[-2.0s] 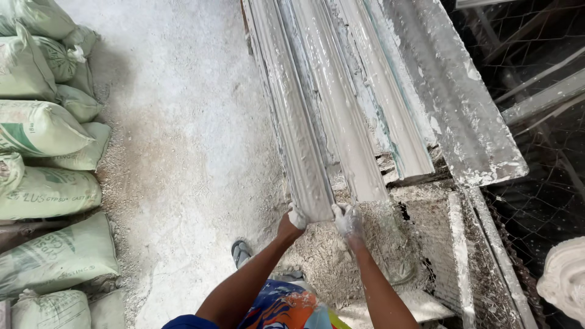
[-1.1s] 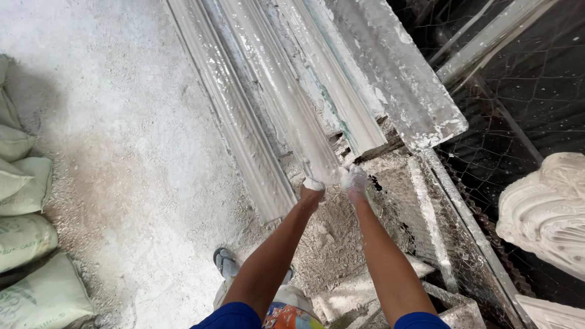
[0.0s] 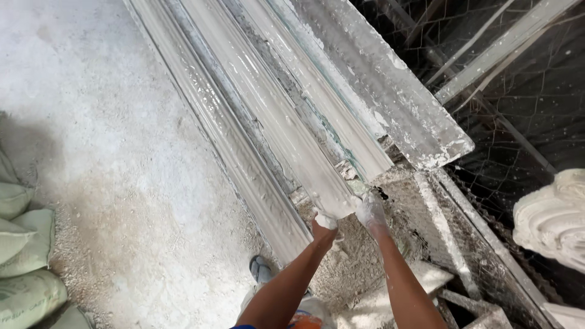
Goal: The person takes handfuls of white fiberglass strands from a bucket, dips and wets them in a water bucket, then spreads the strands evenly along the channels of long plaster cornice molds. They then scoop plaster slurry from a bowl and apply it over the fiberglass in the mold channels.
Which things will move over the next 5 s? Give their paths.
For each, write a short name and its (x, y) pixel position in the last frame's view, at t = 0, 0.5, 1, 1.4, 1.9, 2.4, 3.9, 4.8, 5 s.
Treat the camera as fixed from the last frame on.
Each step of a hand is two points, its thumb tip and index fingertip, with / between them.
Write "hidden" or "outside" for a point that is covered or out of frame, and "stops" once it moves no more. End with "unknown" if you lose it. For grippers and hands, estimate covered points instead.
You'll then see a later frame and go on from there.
long plaster cornice mold: (267, 110) (263, 110) (255, 121) (255, 121) (255, 121) (255, 121) hidden hidden hidden
narrow green-edged cornice mold: (315, 91) (315, 91) (321, 90) (325, 89) (325, 91) (358, 139) hidden hidden hidden
left hand: (339, 208)/(331, 201) (361, 215)/(359, 207) (376, 169)/(376, 171) (371, 174)/(366, 172) (375, 175)/(368, 175) (381, 309)/(383, 290) outside outside outside
right hand: (346, 191)/(355, 189) (395, 186)/(400, 178) (386, 154)/(385, 154) (384, 154)/(383, 161) (388, 156)/(384, 171) outside outside outside outside

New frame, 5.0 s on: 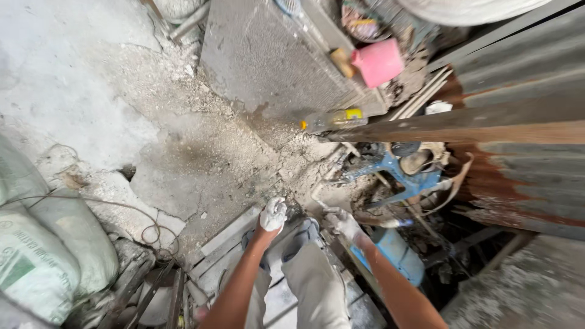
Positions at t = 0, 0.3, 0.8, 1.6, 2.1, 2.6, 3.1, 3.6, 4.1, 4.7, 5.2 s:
left hand: (283, 209)/(282, 201) (290, 180)/(288, 172) (316, 149)/(324, 152) (321, 142)/(325, 142) (323, 148)/(321, 149) (323, 142)/(326, 140) (334, 171)/(323, 156) (324, 141)/(324, 143) (325, 165)/(320, 153) (318, 147)/(314, 142) (342, 181)/(340, 173)
right hand: (328, 216)/(327, 210) (306, 181)/(302, 181) (316, 137)/(312, 132) (308, 140)/(307, 142) (309, 138)/(303, 141) (311, 150)/(320, 146) (293, 132)/(292, 143) (313, 146)/(312, 146) (316, 138)/(312, 142) (316, 146)/(311, 142) (303, 161)/(299, 158)

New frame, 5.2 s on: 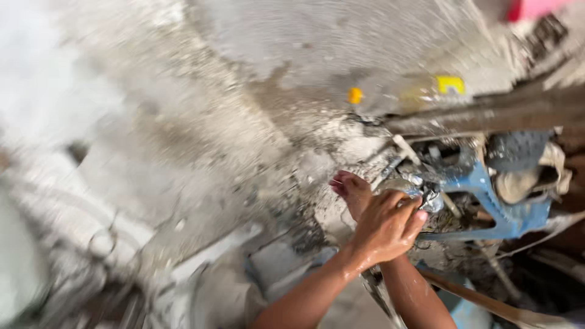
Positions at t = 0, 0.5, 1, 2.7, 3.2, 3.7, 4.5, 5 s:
left hand: (426, 217)/(421, 200) (150, 230)/(141, 243) outside unknown
right hand: (343, 168)/(335, 163) (323, 93)/(344, 116) outside unknown

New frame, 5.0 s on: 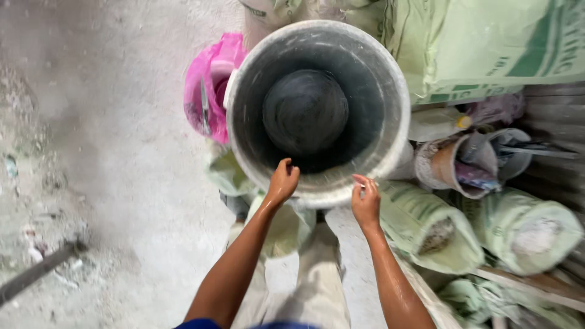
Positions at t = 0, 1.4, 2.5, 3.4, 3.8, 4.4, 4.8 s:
bunch of white fiberglass strands: (304, 111) (316, 111) (340, 142) (325, 151) (323, 146) (313, 131) (316, 126)
left hand: (298, 162)/(290, 154) (326, 129)/(317, 117) (299, 160)/(306, 148) (306, 156)/(305, 136) (300, 156)/(300, 132) (310, 131)/(310, 105) (316, 105)/(295, 93)
right hand: (357, 183)/(355, 175) (343, 196)/(341, 191) (380, 137)/(397, 118) (378, 146)/(378, 134) (365, 160)/(368, 150) (360, 175)/(360, 168) (337, 154)/(342, 150)

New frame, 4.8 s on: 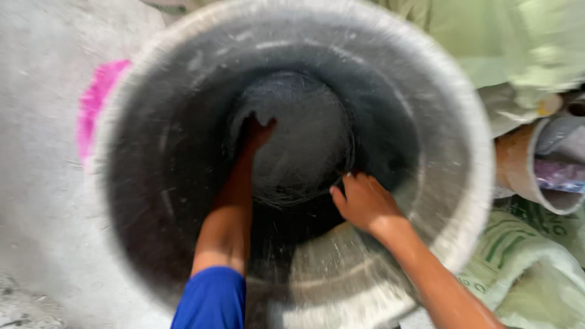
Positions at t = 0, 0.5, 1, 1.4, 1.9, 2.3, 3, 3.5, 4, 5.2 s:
bunch of white fiberglass strands: (294, 142) (295, 137) (305, 122) (313, 156) (332, 162) (364, 180) outside outside outside outside
left hand: (286, 114)/(253, 101) (294, 111)/(257, 97) (311, 137)/(298, 123) (290, 193)/(290, 171) (295, 207)/(298, 179) (317, 277)/(317, 226) unknown
right hand: (333, 188)/(340, 176) (316, 117)/(346, 109) (293, 142)/(295, 133) (339, 187)/(337, 167) (376, 178)/(373, 149) (402, 176)/(397, 142) (559, 311)/(473, 190) outside/(513, 224) outside/(501, 257) (467, 287)/(443, 214)

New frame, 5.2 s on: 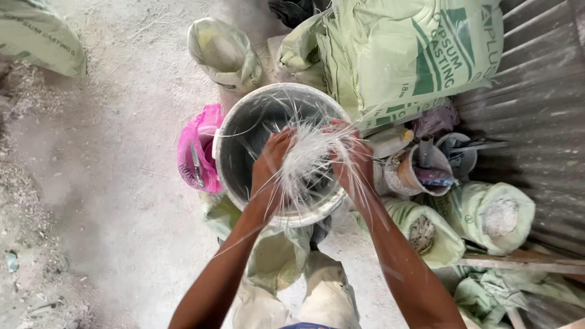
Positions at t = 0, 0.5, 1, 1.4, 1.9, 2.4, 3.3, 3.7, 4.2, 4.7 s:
bunch of white fiberglass strands: (309, 155) (296, 162) (292, 166) (292, 161) (285, 154) (284, 162) (288, 158) (318, 148) (360, 146) outside
left hand: (297, 156)/(300, 135) (288, 163)/(288, 138) (287, 165)/(282, 134) (287, 157)/(279, 129) (286, 173)/(281, 155) (289, 170)/(291, 155) (292, 150)/(294, 139) (327, 135)/(328, 125) (356, 197)/(323, 82) outside
right hand: (330, 146)/(327, 134) (317, 156)/(321, 139) (312, 200)/(323, 203) (319, 192)/(328, 199) (320, 185)/(316, 178) (323, 207)/(321, 197) (294, 169)/(280, 132) (316, 159)/(313, 116) (366, 136)/(376, 112) outside/(573, 324)

